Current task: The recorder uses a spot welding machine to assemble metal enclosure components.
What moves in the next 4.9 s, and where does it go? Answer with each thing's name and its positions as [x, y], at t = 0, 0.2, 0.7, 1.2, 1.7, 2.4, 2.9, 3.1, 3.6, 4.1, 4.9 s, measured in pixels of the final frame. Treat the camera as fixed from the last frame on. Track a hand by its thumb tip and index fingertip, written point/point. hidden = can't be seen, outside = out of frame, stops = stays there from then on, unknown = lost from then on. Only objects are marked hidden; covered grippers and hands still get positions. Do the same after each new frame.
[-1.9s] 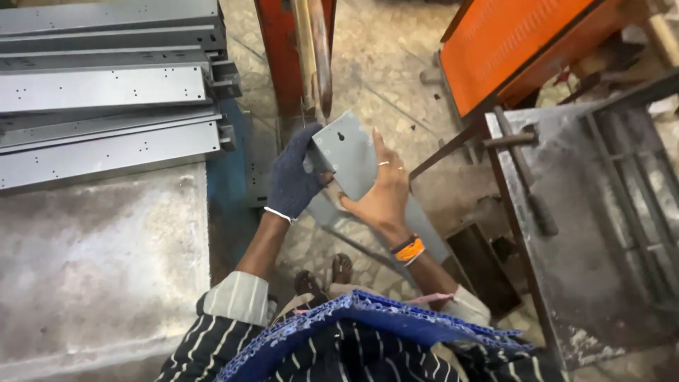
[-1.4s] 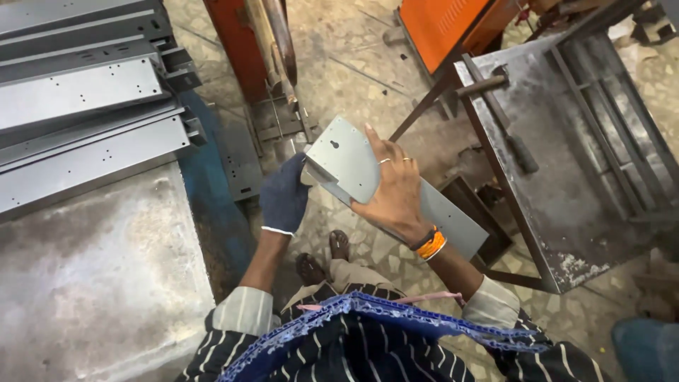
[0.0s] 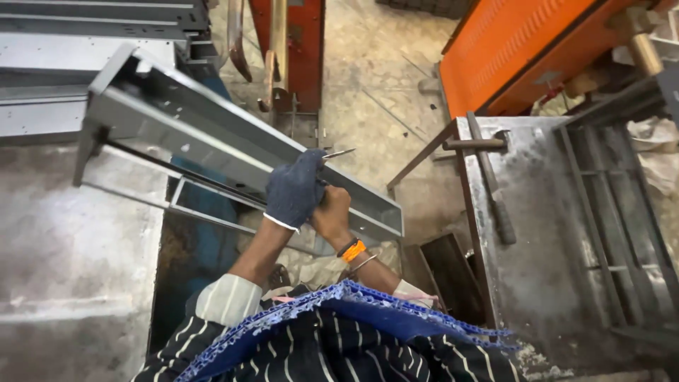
grey sheet-metal enclosure frame: [239, 164] [252, 180] [286, 206] [247, 191] [235, 211] [191, 203] [203, 153] [210, 153] [206, 160] [209, 174] [210, 170]
small flat metal strip: [338, 154] [340, 156] [289, 153] [238, 151] [187, 148] [190, 131] [200, 81] [203, 83] [191, 96] [234, 142] [282, 112]
left hand: [319, 175]/[322, 155] [319, 177]/[323, 157] [296, 173]/[290, 155] [172, 136]/[162, 128] [159, 145]/[172, 157] [164, 130]/[181, 145] [173, 78]/[185, 90] [177, 80]/[183, 96] [164, 97]/[178, 111] [217, 133]/[213, 119] [226, 116]/[213, 94]
right hand: [305, 196]/[315, 199] [306, 195]/[318, 199] [306, 206]/[318, 195] [294, 205]/[306, 198] [303, 212]/[309, 208] [264, 152]/[264, 141] [233, 142]/[267, 65] [235, 134]/[260, 67] [236, 149]/[264, 79] [247, 152]/[250, 149] [290, 118]/[287, 107]

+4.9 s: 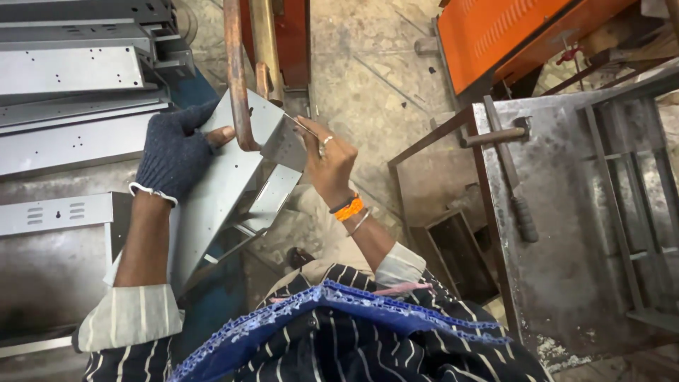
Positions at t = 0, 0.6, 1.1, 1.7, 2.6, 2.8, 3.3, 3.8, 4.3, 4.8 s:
grey sheet-metal enclosure frame: [225, 196] [227, 194] [222, 188] [226, 181] [220, 199] [221, 196] [223, 202] stops
left hand: [234, 134]/[216, 107] [234, 133]/[213, 108] [230, 129]/[209, 106] [229, 117]/[214, 102] [225, 133]/[211, 116] [225, 138]/[208, 119] [229, 142]/[208, 123] [229, 143]/[211, 126] [228, 142]/[213, 124] [229, 139]/[212, 120]
right hand: [307, 128]/[302, 117] [284, 106]/[273, 98] [273, 147]/[273, 92] [257, 137]/[275, 86] [251, 153]/[267, 102] [272, 131]/[267, 106] [277, 125]/[270, 112] [278, 125]/[271, 113] [250, 159]/[273, 112] [254, 159]/[273, 108]

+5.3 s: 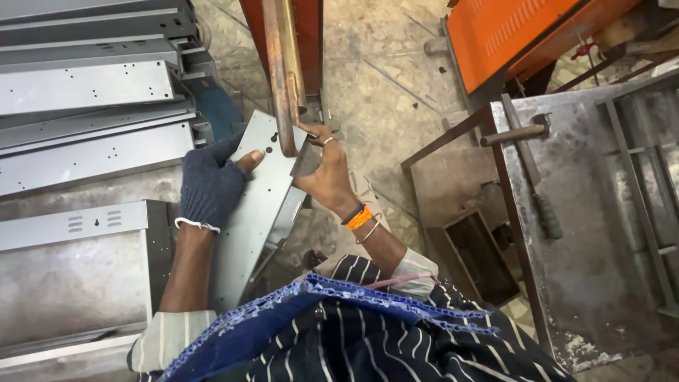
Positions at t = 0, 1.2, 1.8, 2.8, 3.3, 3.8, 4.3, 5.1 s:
grey sheet-metal enclosure frame: [253, 210] [252, 212] [255, 194] [198, 184] [220, 209] [278, 265] [378, 227] [565, 247]
small flat metal strip: hidden hidden hidden hidden [317, 151] [350, 156] [448, 155] hidden
left hand: [260, 155]/[243, 138] [260, 157]/[247, 142] [266, 134]/[256, 123] [252, 126]/[239, 120] [242, 122]/[237, 144] [324, 178]/[310, 164] [450, 171]/[429, 186] [506, 115]/[510, 110]
right hand: [280, 172]/[297, 125] [287, 175]/[299, 128] [287, 150]/[308, 107] [297, 187]/[297, 151] [316, 156]/[314, 142] [374, 155]/[377, 150] [443, 247]/[452, 218] [529, 217]/[557, 235]

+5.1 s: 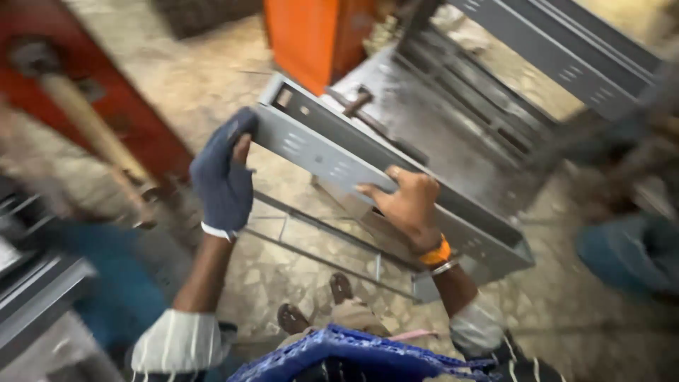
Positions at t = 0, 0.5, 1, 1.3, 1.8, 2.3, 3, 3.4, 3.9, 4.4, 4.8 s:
grey sheet-metal enclosure frame: [366, 207] [445, 105] [493, 73] [497, 72] [501, 76] [391, 80] stops
grey sheet-metal enclosure frame: hidden hidden hidden hidden hidden hidden outside outside outside [71, 344] [189, 239]
small flat metal strip: hidden hidden [412, 128] [417, 121] [387, 99] [319, 132] hidden hidden hidden [232, 187] [234, 204]
left hand: [246, 134]/[253, 125] [392, 171]/[402, 153] [416, 139]/[411, 134] [423, 129]/[421, 124] [396, 104]/[383, 122] [326, 141]/[324, 150] outside outside [199, 262]/[195, 265] [241, 201]/[250, 214] [234, 202]/[255, 222]
right hand: [357, 186]/[388, 185] [417, 91]/[454, 93] [436, 45]/[459, 44] [444, 59]/[463, 47] [452, 54]/[466, 35] [327, 104]/[331, 103] [136, 277]/[149, 272] [163, 302]/[160, 293] [225, 265]/[222, 262] [267, 179]/[249, 197] [256, 194]/[238, 187]

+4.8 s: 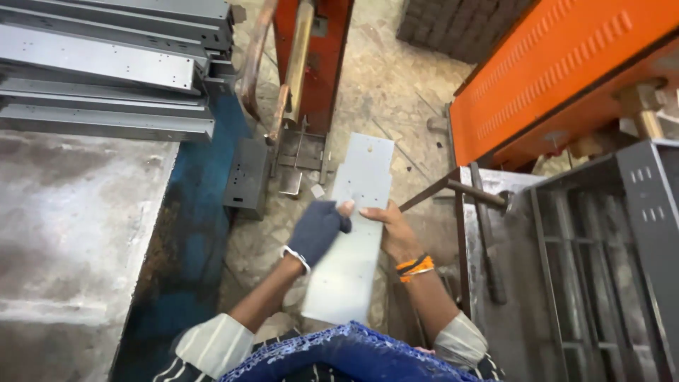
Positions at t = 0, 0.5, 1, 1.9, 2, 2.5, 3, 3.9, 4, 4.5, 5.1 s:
grey sheet-metal enclosure frame: [350, 231] [354, 230] [325, 204] [286, 200] [284, 200] [287, 198] [292, 199] [290, 200] [292, 202] [288, 193] [283, 192]
small flat metal strip: [351, 206] [338, 219] [310, 189] [237, 134] [230, 129] hidden hidden hidden hidden hidden hidden
left hand: [351, 205]/[345, 229] [344, 225]/[343, 253] [318, 197]/[326, 217] [250, 161]/[252, 183] [231, 146]/[239, 147] [247, 127]/[254, 112] [267, 135]/[262, 112] [262, 133]/[255, 108] [264, 135]/[256, 110] [251, 121]/[258, 110] [246, 134]/[249, 103]
right hand: [365, 211]/[356, 193] [337, 202]/[325, 195] [316, 166]/[306, 170] [272, 198]/[281, 139] [272, 197]/[282, 139] [271, 192]/[280, 136] [265, 183]/[281, 133] [266, 185]/[278, 133] [269, 186]/[278, 134] [259, 178]/[273, 122] [258, 171]/[278, 121]

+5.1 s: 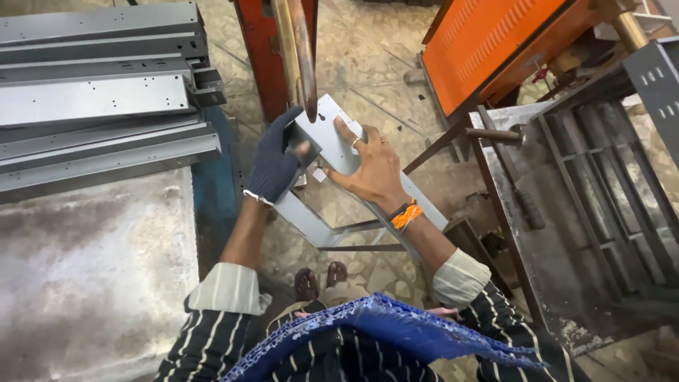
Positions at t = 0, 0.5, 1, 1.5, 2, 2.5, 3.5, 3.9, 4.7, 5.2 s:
grey sheet-metal enclosure frame: [359, 186] [368, 182] [373, 180] [379, 177] [384, 188] [378, 199] [372, 183] [374, 185] [380, 195] [379, 196]
left hand: [304, 140]/[296, 109] [328, 155]/[295, 118] [329, 145]/[295, 119] [316, 136]/[295, 119] [307, 145]/[297, 128] [326, 161]/[304, 130] [306, 144]/[291, 122] [311, 149]/[292, 125] [315, 155]/[300, 130] [318, 155]/[298, 132]
right hand: [328, 173]/[336, 118] [333, 172]/[338, 117] [332, 173]/[336, 118] [338, 171]/[343, 115] [339, 181]/[347, 123] [337, 193]/[347, 123] [336, 178]/[334, 124] [337, 181]/[335, 127] [345, 188]/[343, 134] [342, 191]/[342, 139]

